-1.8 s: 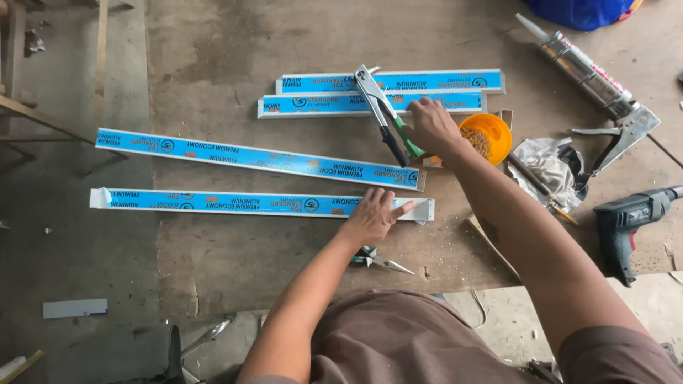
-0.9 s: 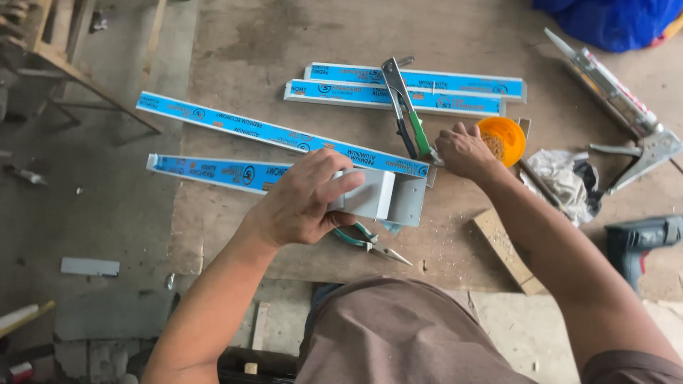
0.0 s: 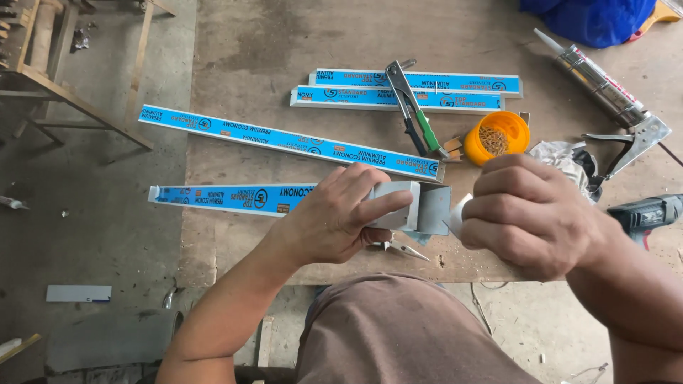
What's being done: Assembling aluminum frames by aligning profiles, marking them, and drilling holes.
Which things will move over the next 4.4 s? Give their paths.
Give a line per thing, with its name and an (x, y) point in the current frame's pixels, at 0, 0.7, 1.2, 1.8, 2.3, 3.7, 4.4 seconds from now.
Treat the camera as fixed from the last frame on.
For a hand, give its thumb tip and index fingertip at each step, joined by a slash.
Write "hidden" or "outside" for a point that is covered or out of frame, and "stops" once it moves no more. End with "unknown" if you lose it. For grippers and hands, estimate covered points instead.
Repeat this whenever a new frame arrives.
long aluminum profile with blue film: (284, 199) (307, 223) (315, 220) (323, 224) (326, 215) (350, 200) (352, 198)
small aluminum angle bracket: (457, 217) (467, 237) (474, 231) (475, 256) (466, 254) (465, 243) (468, 242)
left hand: (391, 235)/(410, 196) (428, 255)/(445, 240) (450, 258)/(474, 249) (444, 268)/(458, 259) (439, 267)/(457, 252) (437, 249)/(443, 241) (439, 245)/(443, 240)
right hand: (467, 235)/(469, 224) (490, 261)/(482, 272) (492, 267)/(472, 254) (458, 283)/(470, 226) (458, 281)/(465, 232) (462, 263)/(461, 219) (467, 263)/(464, 220)

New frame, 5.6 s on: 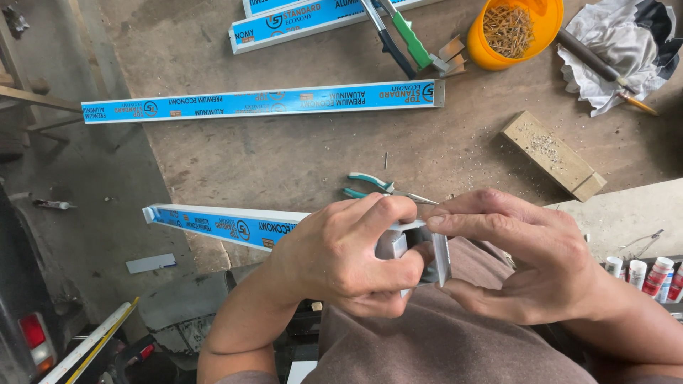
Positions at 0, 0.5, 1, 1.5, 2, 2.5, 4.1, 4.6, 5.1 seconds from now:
yellow pencil: (639, 103) (639, 103) (639, 103) (639, 103) (639, 103) (639, 103) hidden hidden outside
right hand: (446, 277)/(434, 225) (438, 297)/(435, 219) (438, 285)/(429, 227) (438, 285)/(430, 228) (437, 287)/(431, 227) (461, 297)/(452, 208) (607, 81)/(610, 74) unknown

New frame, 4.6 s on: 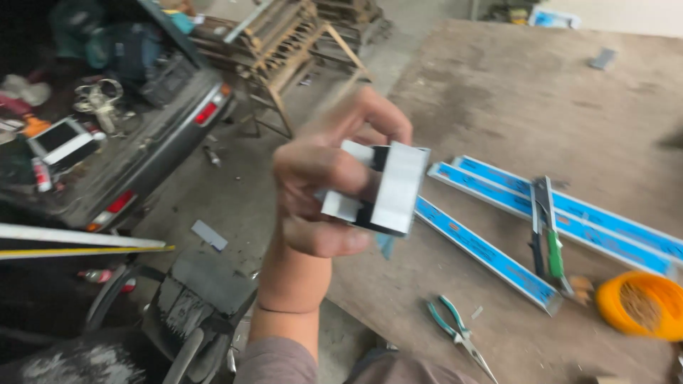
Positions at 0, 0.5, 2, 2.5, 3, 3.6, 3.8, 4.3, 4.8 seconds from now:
long aluminum profile with blue film: (352, 183) (262, 207) (226, 222) (220, 224) (216, 230) (218, 230) (218, 231) (210, 237) (209, 234)
small aluminum angle bracket: (398, 189) (306, 209) (265, 230) (261, 231) (258, 235) (261, 235) (262, 234) (253, 241) (253, 239)
yellow pencil: hidden (569, 302) (391, 238) (391, 256) (387, 301) (374, 308) (376, 308) (371, 329) (395, 311)
left hand: (362, 235)/(377, 209) (274, 257)/(285, 227) (241, 272)/(260, 243) (234, 278)/(257, 245) (229, 284)/(256, 250) (230, 285)/(252, 252) (232, 285)/(253, 250) (226, 288)/(250, 258) (223, 289)/(245, 256)

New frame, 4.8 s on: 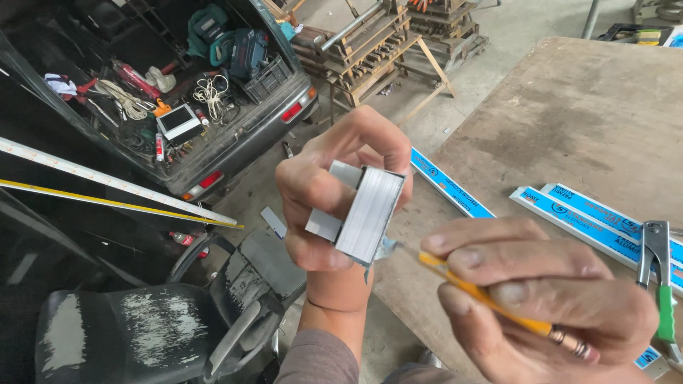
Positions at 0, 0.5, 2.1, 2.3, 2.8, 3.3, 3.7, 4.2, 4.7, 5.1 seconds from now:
long aluminum profile with blue film: (335, 203) (333, 203) (424, 251) (446, 256) (468, 254) (459, 247) (440, 272) (425, 260) (420, 253) (420, 253)
small aluminum angle bracket: (369, 214) (367, 218) (650, 350) outside outside outside outside outside outside outside
yellow pencil: (502, 304) (497, 268) outside outside outside outside outside outside outside outside
left hand: (343, 249)/(357, 229) (341, 254)/(360, 230) (584, 353)/(585, 338) (622, 376)/(638, 370) outside outside outside outside outside outside
right hand: (452, 293)/(510, 291) (453, 260)/(515, 258) outside outside outside outside outside outside outside outside

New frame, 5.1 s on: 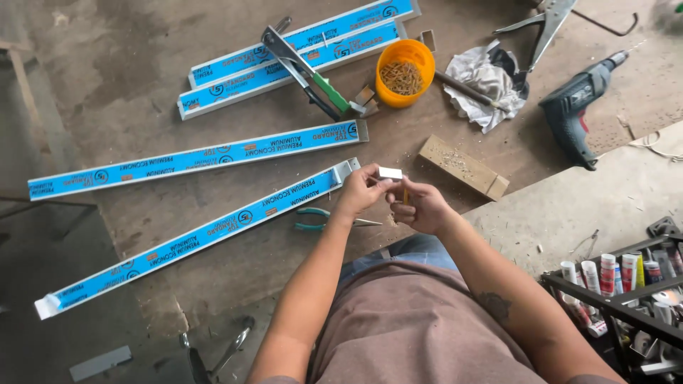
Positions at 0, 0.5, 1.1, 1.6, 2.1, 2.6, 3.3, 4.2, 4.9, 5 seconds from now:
small aluminum angle bracket: (391, 173) (440, 170) (442, 175) (453, 183) (449, 185) (478, 147) (463, 177) (453, 192) (487, 161) (484, 161)
yellow pencil: (406, 195) (425, 180) (404, 174) stops
dark teal electric drill: (576, 105) (576, 105) (583, 86) (671, 118) outside outside outside (582, 113) stops
small wooden block: (463, 167) (463, 167) (463, 167) (467, 167) (462, 167) (482, 165) (473, 162) (472, 175) (466, 157) (471, 157)
left hand: (393, 180)/(387, 179) (440, 176)/(437, 179) (443, 180)/(431, 179) (430, 178)/(464, 154) (431, 185)/(440, 183) (469, 145)/(473, 151) (456, 181)/(465, 177) (447, 182)/(467, 158) (466, 162)/(469, 136) (471, 166)/(472, 140)
right hand: (404, 176)/(385, 188) (500, 145)/(515, 113) (566, 116)/(622, 69) (631, 158)/outside outside (680, 208)/outside (659, 218)/outside (556, 160)/(577, 109) (489, 171)/(494, 177) (491, 170)/(496, 177)

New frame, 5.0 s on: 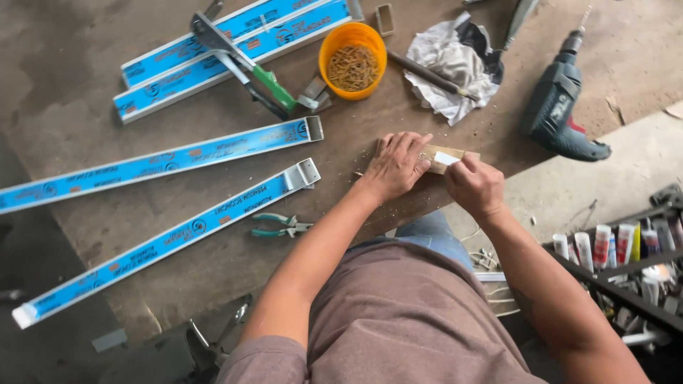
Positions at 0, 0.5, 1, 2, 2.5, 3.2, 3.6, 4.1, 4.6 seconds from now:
small aluminum angle bracket: (446, 159) (436, 173) (436, 171) (435, 170) (436, 168) (436, 167) (436, 164) stops
dark teal electric drill: (556, 103) (556, 103) (556, 103) (580, 222) (516, 223) (506, 219) (501, 221) (488, 201) (505, 203)
small wooden block: (429, 157) (428, 159) (427, 158) (425, 155) (427, 151) (427, 151) (427, 149) (424, 139) (424, 144)
left hand: (430, 166)/(432, 136) (433, 181)/(435, 143) (435, 180)/(435, 137) (440, 179)/(432, 141) (437, 173)/(433, 138) (422, 170)/(432, 138) (437, 168)/(432, 136) (444, 155)/(429, 132) (422, 157)/(429, 132)
right hand: (453, 169)/(457, 178) (443, 182)/(444, 186) (512, 153)/(558, 107) (602, 270)/(574, 194) (516, 263)/(512, 202) (505, 260)/(504, 199) (512, 262)/(500, 195) (484, 239)/(481, 176) (510, 239)/(499, 174)

